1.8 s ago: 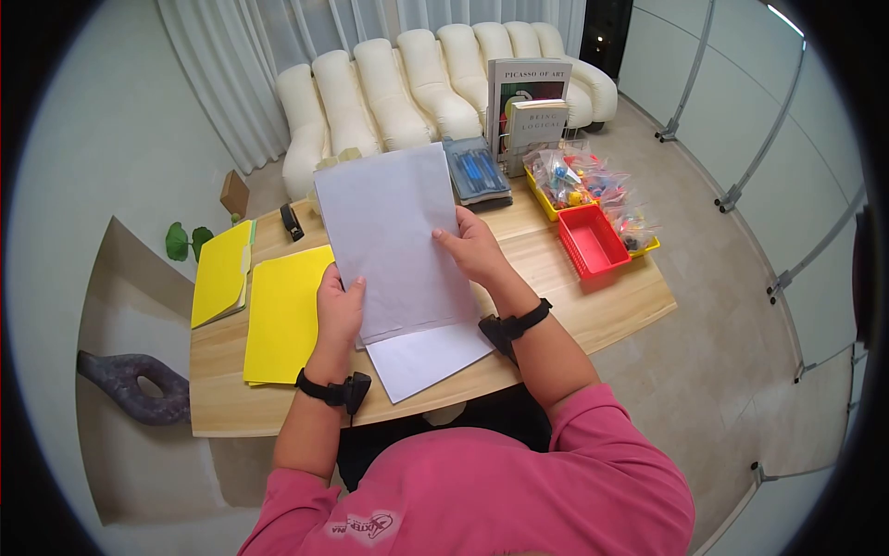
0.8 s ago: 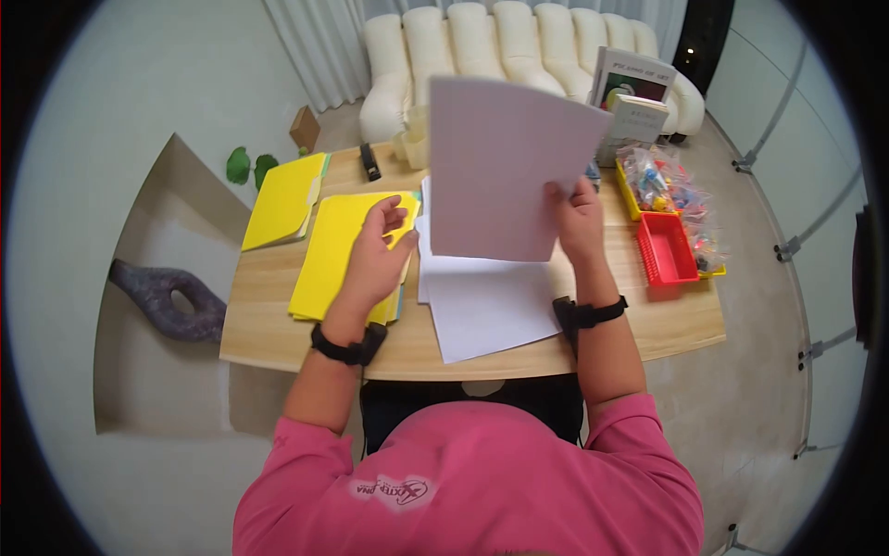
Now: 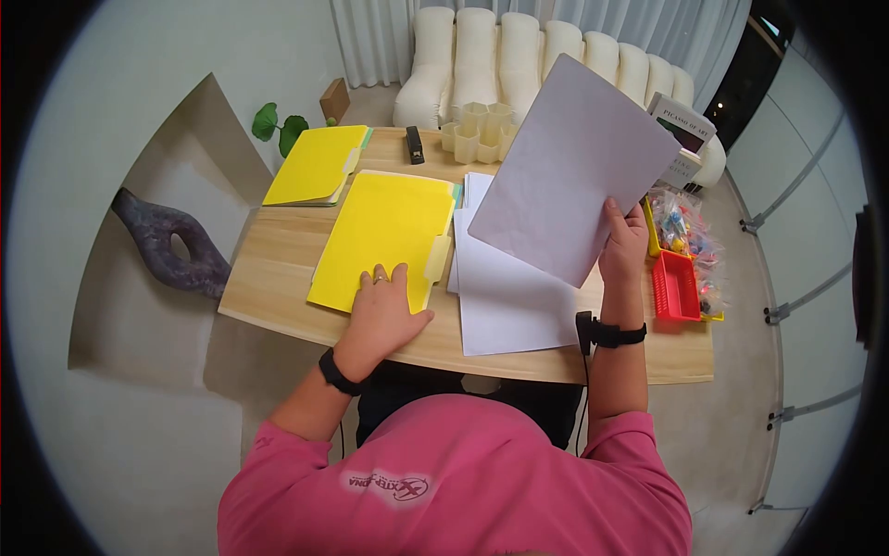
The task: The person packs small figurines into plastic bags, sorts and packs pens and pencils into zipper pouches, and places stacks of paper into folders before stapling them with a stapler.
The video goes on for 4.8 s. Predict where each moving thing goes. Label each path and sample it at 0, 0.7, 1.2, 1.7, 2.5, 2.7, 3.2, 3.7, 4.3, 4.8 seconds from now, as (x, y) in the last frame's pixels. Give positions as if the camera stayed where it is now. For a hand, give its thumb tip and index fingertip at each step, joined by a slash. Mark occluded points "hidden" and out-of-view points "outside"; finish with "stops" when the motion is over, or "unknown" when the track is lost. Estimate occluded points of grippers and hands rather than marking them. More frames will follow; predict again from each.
stack of white paper: (572, 174) (505, 205) (399, 241) (389, 246) (382, 248) stops
yellow file folder: (385, 239) (370, 241) (334, 237) stops
black stapler: (414, 145) (414, 145) (414, 145) (414, 145) (414, 145) (414, 145) (414, 145) (408, 141) (358, 151) (371, 147)
left hand: (424, 311)/(400, 265) (343, 244)/(353, 242) (277, 237)/(276, 230) (295, 249)/(299, 251) (296, 250)/(301, 253) (297, 249)/(301, 252) (295, 266)/(294, 261) (296, 273)/(295, 266) (295, 281)/(291, 268) (296, 282)/(291, 267)
right hand: (612, 199)/(611, 188) (546, 212)/(544, 202) (430, 232)/(434, 231) (418, 237)/(425, 239) (410, 234)/(426, 248) (424, 235)/(446, 235) (416, 145)/(425, 149) (399, 129)/(410, 129) (346, 144)/(342, 140) (367, 125)/(369, 137)

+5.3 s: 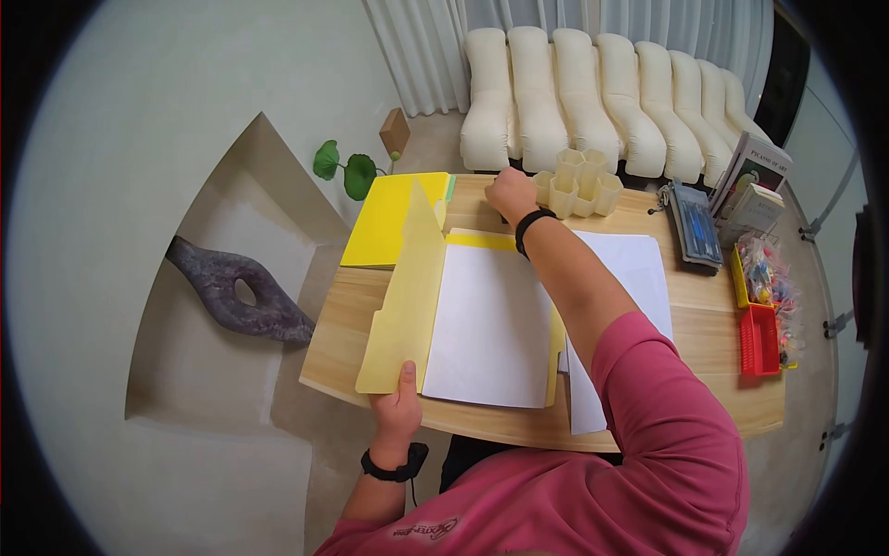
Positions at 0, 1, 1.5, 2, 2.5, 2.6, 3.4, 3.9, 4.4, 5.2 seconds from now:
yellow file folder: (426, 313) (498, 324) (512, 291) (492, 304) (505, 267) (496, 262) (394, 212) (398, 218) (400, 217) (405, 223)
left hand: (407, 364)/(403, 346) (473, 365)/(434, 332) (439, 325)/(437, 309) (437, 322)/(437, 298) (441, 331)/(435, 310) (424, 316)/(415, 293) (351, 227)/(353, 216) (355, 232)/(347, 226) (359, 232)/(353, 226) (502, 263)/(494, 254)
right hand: (495, 187)/(499, 189) (566, 342)/(575, 317) (568, 312)/(602, 252) (558, 300)/(557, 273) (570, 283)/(569, 256) (584, 281)/(583, 249) (685, 341)/(695, 331) (680, 339)/(693, 329) (681, 337)/(693, 328) (669, 348)/(687, 334)

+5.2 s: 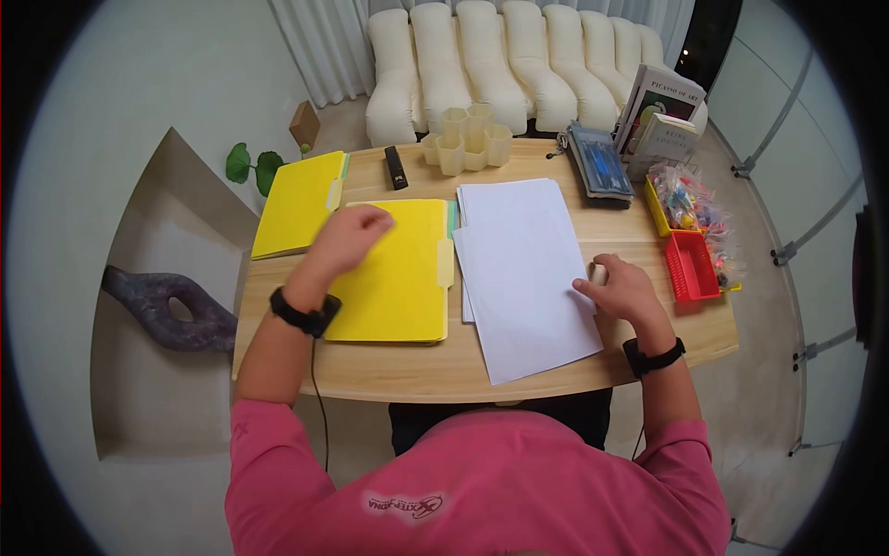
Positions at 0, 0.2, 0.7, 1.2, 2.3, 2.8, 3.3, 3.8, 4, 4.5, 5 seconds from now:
stack of white paper: (529, 288) (528, 287) (532, 257) (532, 253) (534, 253) (538, 244) (555, 212) (547, 219) (546, 209) (547, 193) (576, 208)
left hand: (385, 224)/(379, 217) (478, 275)/(454, 242) (502, 246)/(461, 229) (508, 231)/(474, 223) (505, 232)/(486, 229) (511, 213)/(478, 184) (518, 214)/(505, 181) (501, 220)/(496, 197) (496, 229)/(494, 207) (462, 239)/(462, 228) (448, 345)/(412, 301)
right hand: (579, 282)/(600, 266) (574, 292)/(596, 272) (574, 293)/(596, 273) (575, 297)/(596, 273) (574, 299)/(596, 274) (582, 291)/(601, 270) (601, 216)/(599, 188) (595, 225)/(592, 201) (587, 230)/(585, 208) (592, 225)/(587, 208) (617, 241)/(612, 225)

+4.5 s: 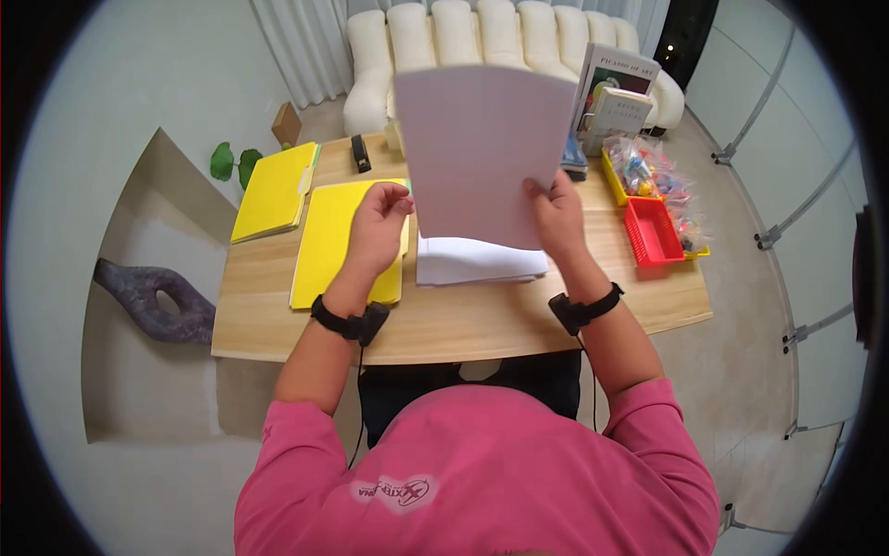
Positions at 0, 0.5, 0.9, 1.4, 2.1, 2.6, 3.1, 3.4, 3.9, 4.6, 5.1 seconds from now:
stack of white paper: (483, 157) (512, 168) (498, 174) (473, 187) (374, 243) (362, 249) stops
yellow file folder: (342, 243) (347, 252) (349, 253) (355, 249) (314, 259) (301, 260) stops
left hand: (407, 203)/(407, 194) (400, 305)/(367, 265) (401, 308)/(371, 272) (325, 267)/(328, 258) (289, 292)/(289, 285) (290, 293)/(291, 286) (288, 292)/(292, 287) (288, 291)/(294, 292) (288, 291)/(293, 292) (287, 292)/(292, 289) (287, 293)/(288, 286)
right hand: (527, 183)/(523, 169) (552, 195)/(549, 182) (539, 198)/(535, 184) (511, 204)/(507, 192) (398, 238)/(403, 236) (386, 243)/(391, 241) (385, 242)/(390, 240) (385, 239)/(389, 237) (386, 241)/(391, 239) (377, 240)/(405, 248) (360, 161)/(385, 168)

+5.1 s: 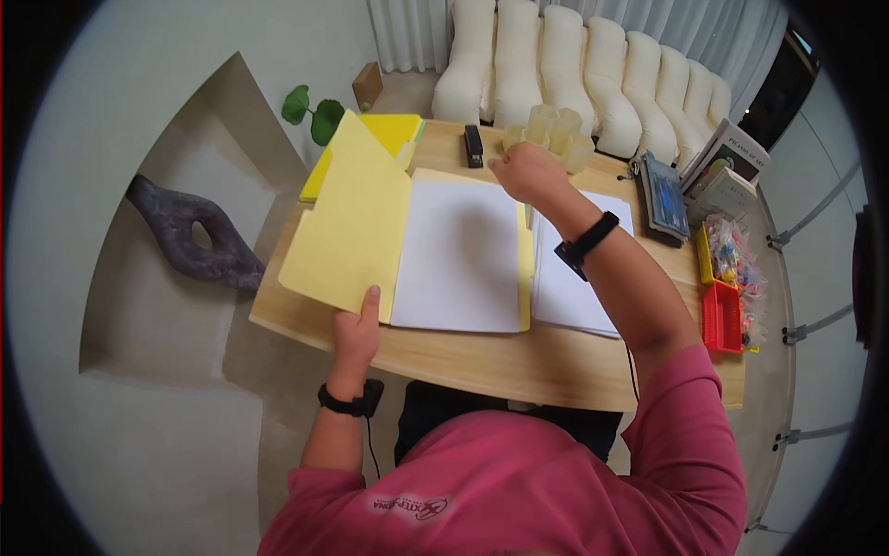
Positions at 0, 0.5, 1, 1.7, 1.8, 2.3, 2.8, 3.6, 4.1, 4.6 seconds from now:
black stapler: (472, 146) (458, 139) (444, 133) (421, 149) (420, 149) (447, 143) stops
yellow file folder: (394, 250) (393, 239) (392, 236) (391, 237) (391, 238) (393, 237) (393, 237) (456, 246) (479, 264) (476, 193)
left hand: (373, 288)/(373, 278) (376, 292)/(374, 281) (376, 288)/(374, 277) (376, 291)/(374, 281) (376, 292)/(375, 282) (375, 289)/(374, 278) (376, 291)/(374, 281) (417, 301)/(395, 265) (436, 294)/(406, 260) (406, 237)/(406, 217)
right hand: (492, 163)/(515, 179) (463, 134)/(464, 137) (431, 115)/(444, 122) (406, 132)/(415, 142) (403, 132)/(415, 141) (446, 114)/(447, 126) (465, 129)/(472, 133) (540, 189)/(540, 201) (539, 252)/(545, 256) (543, 204)/(543, 179)

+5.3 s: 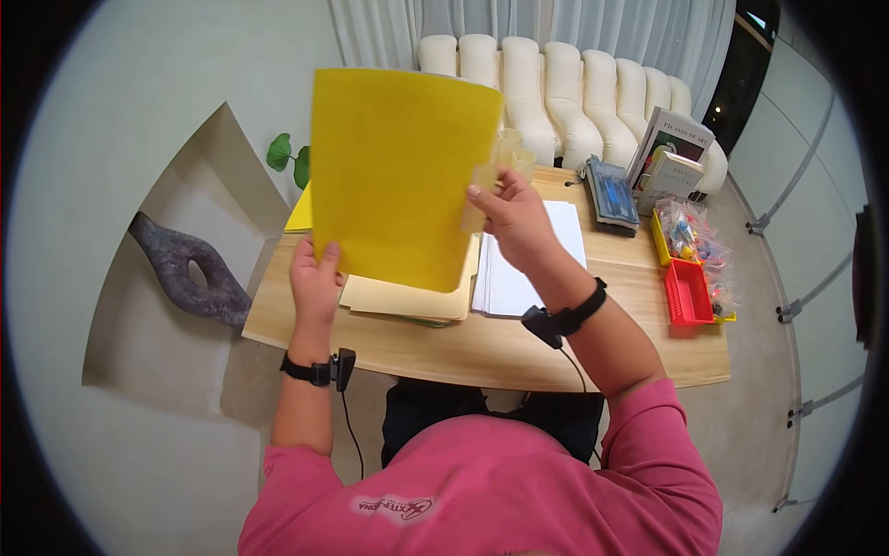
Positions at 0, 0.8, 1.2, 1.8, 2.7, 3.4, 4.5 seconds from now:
black stapler: (409, 171) (409, 171) (409, 171) (409, 171) (429, 167) hidden (442, 170)
yellow file folder: (400, 178) (338, 184) stops
left hand: (329, 238)/(328, 232) (296, 201)/(297, 199) (296, 212)/(291, 209) (295, 215)/(289, 214) (434, 173)/(413, 172) (459, 173)/(444, 160) (511, 253)/(492, 240)
right hand: (478, 183)/(480, 167) (639, 228)/(624, 225) (632, 229)/(618, 228) (631, 230)/(617, 229) (633, 229)/(621, 228) (612, 237)/(604, 242) (598, 246)/(588, 253)

